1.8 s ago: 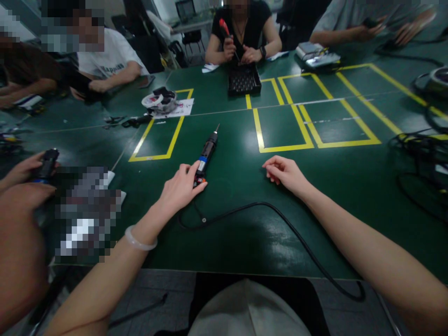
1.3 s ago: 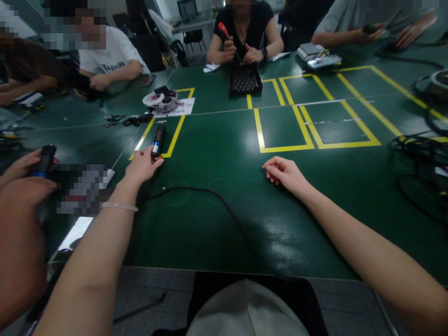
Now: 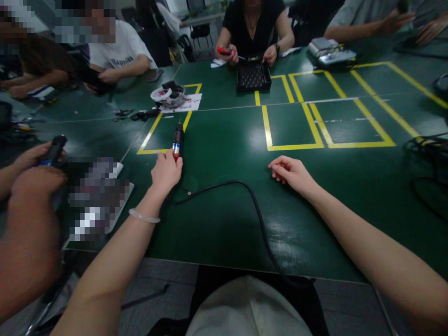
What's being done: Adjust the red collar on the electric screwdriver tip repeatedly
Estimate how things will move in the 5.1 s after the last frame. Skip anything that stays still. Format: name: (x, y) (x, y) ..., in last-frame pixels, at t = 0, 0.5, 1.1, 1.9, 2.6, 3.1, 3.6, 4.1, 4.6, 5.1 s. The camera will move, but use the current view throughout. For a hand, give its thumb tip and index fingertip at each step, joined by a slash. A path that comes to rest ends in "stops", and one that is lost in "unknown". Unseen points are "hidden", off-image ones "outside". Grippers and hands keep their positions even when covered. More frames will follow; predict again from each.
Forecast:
black corded electric screwdriver with blue label: (177, 146) (234, 160) (252, 165) (251, 165) (251, 165) (251, 164) (211, 154) (167, 140) (167, 139) (196, 151)
left hand: (181, 158)/(173, 151) (237, 180)/(232, 165) (257, 196)/(251, 170) (256, 196)/(250, 170) (259, 195)/(251, 170) (254, 191)/(248, 170) (211, 176)/(206, 158) (169, 156)/(162, 143) (171, 154)/(161, 142) (197, 168)/(192, 156)
right hand: (271, 167)/(270, 169) (261, 178)/(255, 176) (258, 181)/(264, 185) (258, 191)/(259, 188) (259, 193)/(261, 190) (260, 184)/(259, 180) (268, 170)/(267, 172) stops

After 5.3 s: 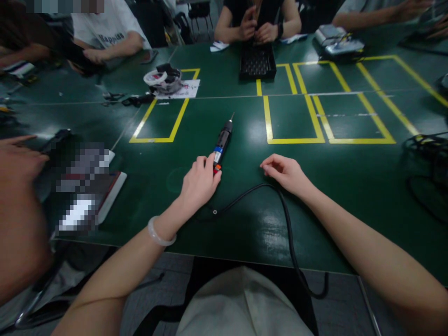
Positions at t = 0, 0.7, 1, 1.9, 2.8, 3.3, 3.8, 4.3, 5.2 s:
black corded electric screwdriver with blue label: (219, 150) (246, 156) (248, 156) (248, 157) (241, 156) (186, 137) (161, 125) (160, 125) (240, 152)
left hand: (219, 172)/(215, 155) (247, 189)/(244, 162) (244, 190)/(245, 162) (246, 193)/(244, 163) (238, 182)/(236, 160) (187, 156)/(181, 139) (163, 142)/(155, 131) (164, 140)/(155, 130) (236, 175)/(235, 156)
right hand: (264, 167)/(262, 169) (251, 178)/(255, 181) (251, 177)/(256, 180) (249, 188)/(252, 184) (270, 159)/(270, 161) (269, 161)/(269, 163) (268, 161)/(269, 163) (267, 161)/(268, 163) (252, 178)/(243, 172)

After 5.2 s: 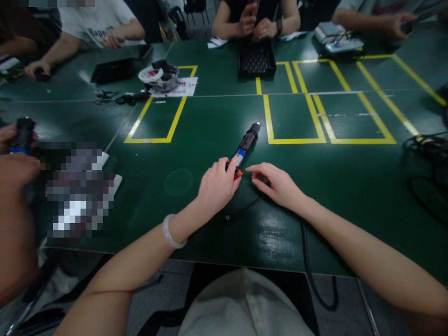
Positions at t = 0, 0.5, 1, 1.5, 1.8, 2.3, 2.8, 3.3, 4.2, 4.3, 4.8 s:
black corded electric screwdriver with blue label: (242, 153) (254, 159) (254, 159) (253, 158) (254, 158) (254, 158) (254, 158) (219, 145) (156, 123) (156, 123) (165, 128)
left hand: (237, 178)/(237, 158) (251, 190)/(249, 163) (249, 191)/(248, 163) (250, 192)/(248, 163) (250, 192)/(248, 163) (252, 193)/(249, 164) (248, 187)/(248, 163) (214, 170)/(212, 148) (163, 141)/(148, 128) (166, 143)/(148, 129) (168, 142)/(160, 137)
right hand: (255, 180)/(246, 174) (253, 178)/(259, 185) (250, 185)/(252, 182) (254, 188)/(251, 189) (254, 189)/(255, 186) (253, 188)/(256, 188) (257, 184)/(254, 181) (266, 166)/(267, 168) stops

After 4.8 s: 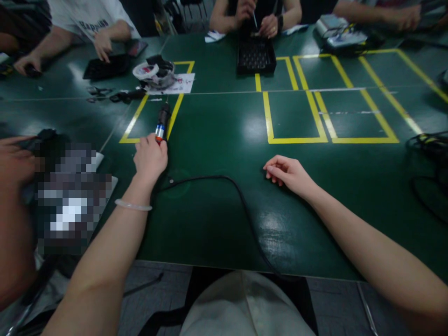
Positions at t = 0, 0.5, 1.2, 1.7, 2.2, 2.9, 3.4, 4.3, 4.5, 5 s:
black corded electric screwdriver with blue label: (161, 128) (217, 148) (242, 155) (241, 154) (241, 154) (241, 155) (237, 152) (157, 128) stops
left hand: (164, 143)/(156, 137) (219, 171)/(212, 156) (243, 183)/(237, 163) (243, 186)/(236, 163) (245, 187)/(235, 163) (246, 185)/(235, 163) (236, 181)/(231, 159) (162, 148)/(151, 134) (162, 147)/(150, 135) (158, 141)/(150, 132)
right hand: (266, 169)/(265, 170) (260, 174)/(259, 177) (246, 181)/(247, 182) (246, 177)/(251, 178) (250, 183)/(247, 185) (246, 183)/(244, 184) (254, 176)/(251, 172) (258, 169)/(256, 172) stops

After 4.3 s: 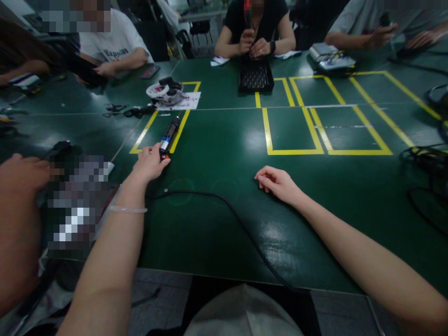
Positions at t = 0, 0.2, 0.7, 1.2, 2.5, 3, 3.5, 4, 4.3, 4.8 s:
black corded electric screwdriver with blue label: (166, 140) (165, 138) (166, 137) (195, 149) (247, 167) (247, 168) (246, 168) (247, 167) (238, 163) (183, 143)
left hand: (170, 158)/(160, 146) (169, 157)/(159, 146) (166, 152)/(159, 144) (197, 168)/(190, 157) (245, 198)/(241, 172) (245, 198)/(242, 171) (248, 196)/(241, 171) (244, 196)/(241, 171) (233, 190)/(231, 166) (186, 163)/(176, 148)
right hand: (258, 178)/(256, 181) (258, 178)/(256, 181) (257, 179)/(256, 181) (257, 176)/(259, 183) (246, 190)/(253, 190) (249, 197)/(246, 197) (249, 196)/(244, 199) (253, 185)/(250, 184) (259, 175)/(257, 177) (260, 173)/(258, 175)

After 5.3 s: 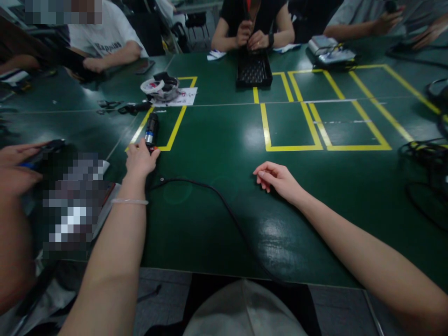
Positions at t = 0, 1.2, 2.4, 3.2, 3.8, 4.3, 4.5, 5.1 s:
black corded electric screwdriver with blue label: (150, 134) (207, 152) (247, 166) (247, 166) (236, 163) (182, 143) (165, 138) (152, 135)
left hand: (160, 150)/(145, 141) (209, 172)/(203, 158) (244, 195)/(241, 172) (247, 197)/(241, 171) (232, 190)/(230, 167) (183, 163)/(175, 148) (171, 156)/(159, 143) (165, 152)/(148, 141)
right hand: (256, 172)/(255, 175) (253, 176)/(255, 182) (246, 191)/(248, 187) (246, 195)/(249, 195) (255, 179)/(256, 176) (257, 175)/(256, 172) stops

